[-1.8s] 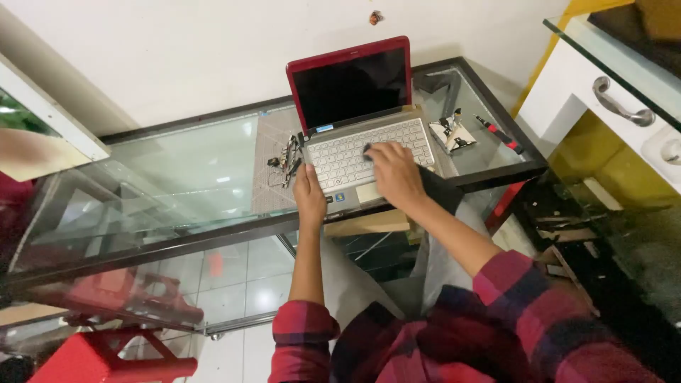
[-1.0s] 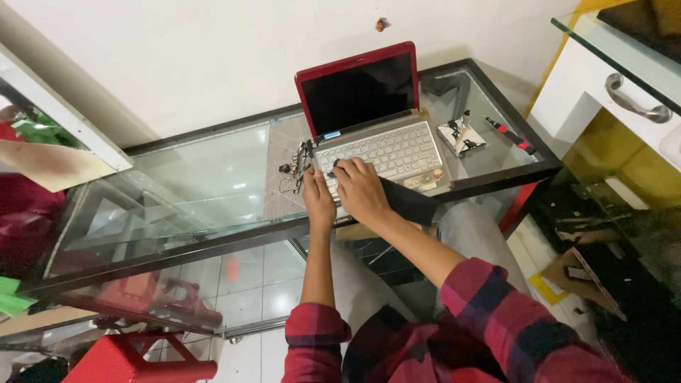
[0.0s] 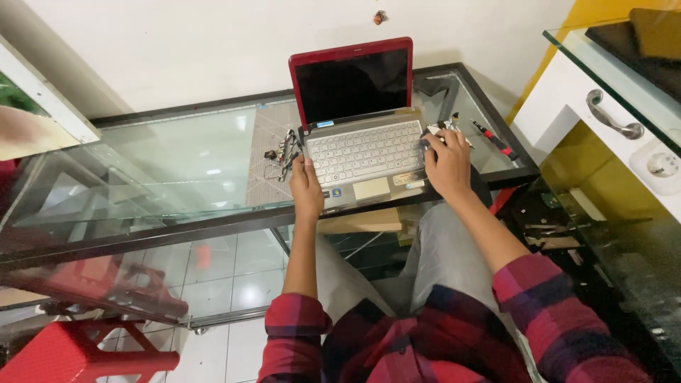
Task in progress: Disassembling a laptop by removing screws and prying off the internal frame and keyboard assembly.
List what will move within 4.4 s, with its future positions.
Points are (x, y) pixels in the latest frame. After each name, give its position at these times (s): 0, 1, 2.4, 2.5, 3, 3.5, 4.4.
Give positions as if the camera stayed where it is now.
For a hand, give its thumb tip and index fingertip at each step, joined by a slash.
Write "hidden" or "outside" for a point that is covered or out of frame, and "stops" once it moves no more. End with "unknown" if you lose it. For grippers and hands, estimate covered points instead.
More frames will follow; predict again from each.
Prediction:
black cleaning cloth: (477, 185) (425, 198) (479, 194) (476, 197) (414, 203) (438, 193) (421, 201)
right hand: (432, 147)/(426, 140) (375, 167)/(369, 159) (437, 158)/(430, 152) (435, 161)/(430, 154) (356, 182)/(346, 174) (386, 166)/(376, 161) (365, 185)/(352, 181)

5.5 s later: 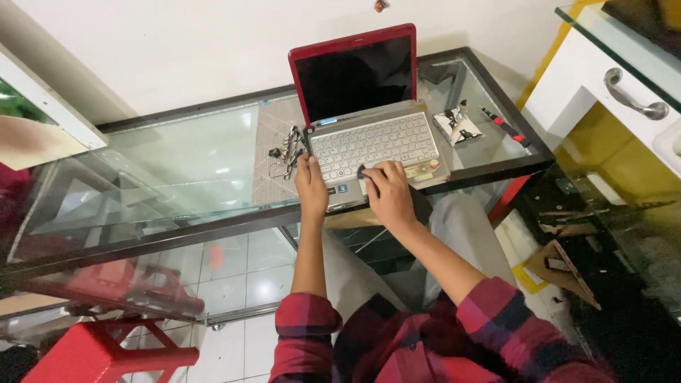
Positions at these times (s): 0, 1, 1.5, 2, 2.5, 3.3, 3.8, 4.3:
black cleaning cloth: (418, 204) hidden hidden (450, 195) (447, 190) stops
left hand: (309, 160)/(316, 158) (306, 163)/(312, 159) (308, 163)/(312, 159) (310, 161)/(314, 159) (313, 160)/(314, 156) (312, 151)/(317, 151) (339, 171)/(316, 152) (340, 166)/(318, 151)
right hand: (367, 177)/(364, 176) (358, 231)/(338, 210) (363, 218)/(350, 207) (401, 152)/(399, 139) (403, 153)/(400, 143) stops

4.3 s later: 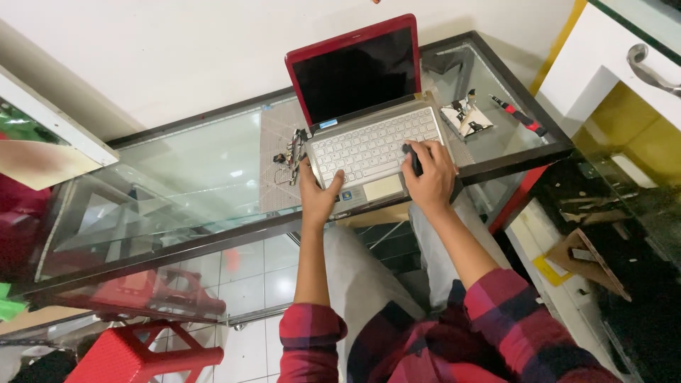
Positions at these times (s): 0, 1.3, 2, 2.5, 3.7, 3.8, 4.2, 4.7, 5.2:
silver laptop keyboard and palmrest assembly: (378, 156) (378, 149) (383, 140) (381, 142) (381, 146) (381, 144) (380, 144) (333, 112) (415, 100)
black cleaning cloth: (455, 187) (486, 160) (495, 153) (491, 150) (490, 152) (491, 152) (490, 157) (402, 139) (435, 206)
left hand: (343, 171)/(320, 157) (322, 155)/(323, 153) (318, 151)/(322, 148) (309, 130)/(320, 131) (309, 137)/(316, 147) (308, 135)/(316, 146) (313, 123)/(301, 108) (266, 53)/(235, 39) (343, 126)/(325, 134)
right hand: (410, 153)/(406, 144) (424, 141)/(426, 128) (443, 117)/(448, 102) (437, 119)/(445, 103) (438, 121)/(445, 106) (437, 120)/(444, 107) (439, 120)/(437, 115) (384, 156)/(376, 120) (440, 127)/(445, 143)

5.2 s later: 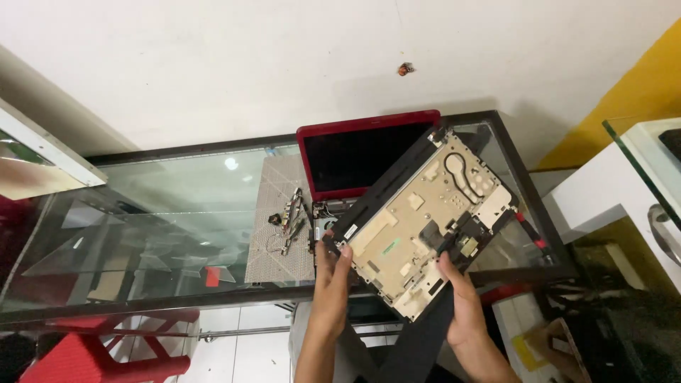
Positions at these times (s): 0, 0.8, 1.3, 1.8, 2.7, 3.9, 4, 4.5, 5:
silver laptop keyboard and palmrest assembly: (424, 221) (396, 231) (373, 229) (368, 240) stops
black cleaning cloth: (426, 335) (431, 328) (469, 325) (462, 295) (415, 265) (402, 275) (404, 281) (452, 266) (480, 265)
left hand: (345, 250)/(326, 234) (296, 236)/(313, 259) (289, 227)/(306, 230) (290, 238)/(305, 244) (293, 230)/(310, 234) (297, 232)/(316, 236) (295, 232)/(317, 237) (307, 235)/(317, 238) (297, 236)/(307, 236)
right hand: (445, 259)/(446, 257) (424, 311)/(416, 300) (454, 280)/(424, 290) (442, 240)/(446, 228) (338, 226)/(338, 220) (321, 259)/(317, 258) (319, 274)/(316, 274) (376, 225)/(374, 220) (398, 231)/(393, 227)

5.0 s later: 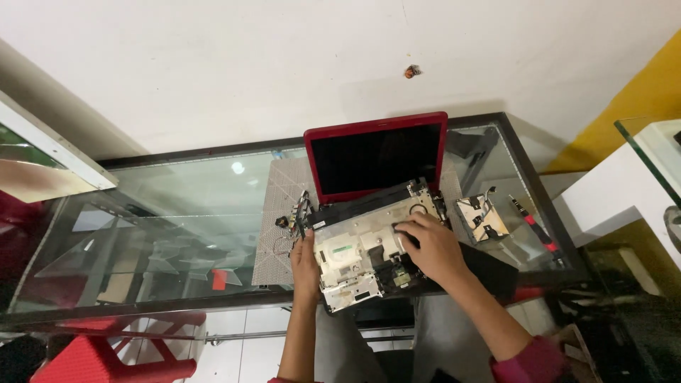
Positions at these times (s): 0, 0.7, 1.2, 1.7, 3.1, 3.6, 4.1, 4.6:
black cleaning cloth: (484, 268) (515, 254) (508, 247) (503, 282) (530, 249) (532, 267) (532, 266) (459, 224)
right hand: (401, 234)/(396, 230) (435, 212)/(431, 205) (429, 234)/(427, 232) (456, 213)/(451, 203) (447, 217)/(446, 211) (438, 233)/(436, 227) (439, 226)/(437, 225) (438, 225)/(437, 220)

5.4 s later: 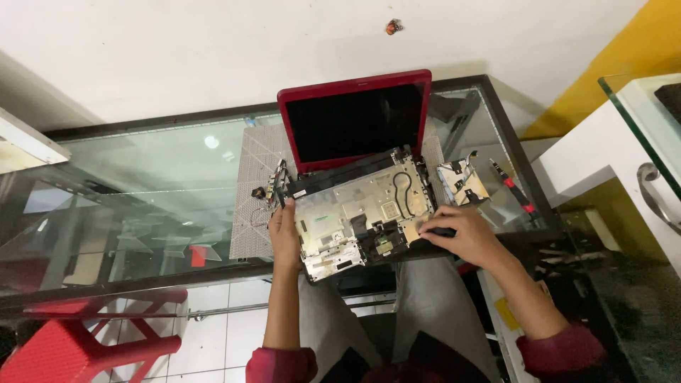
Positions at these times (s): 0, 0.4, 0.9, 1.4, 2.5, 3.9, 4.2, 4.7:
silver laptop keyboard and palmrest assembly: (360, 215) (360, 216) (357, 229) (396, 252) (397, 224) (410, 249) (402, 219) (386, 233)
black cleaning cloth: (447, 232) (441, 238) (443, 256) (519, 278) (451, 182) (511, 311) (489, 299) (471, 226)
left hand: (292, 204)/(303, 208) (290, 203)/(300, 207) (293, 210)/(296, 203) (322, 240)/(328, 233) (381, 228)/(377, 183) (405, 357)/(429, 323) (415, 337)/(405, 291) (284, 202)/(298, 199)
right hand: (424, 235)/(421, 234) (422, 236)/(420, 234) (423, 257)/(425, 242) (464, 265)/(476, 241) (400, 185)/(392, 144) (490, 285)/(473, 308) (463, 269)/(447, 299) (436, 265)/(429, 280)

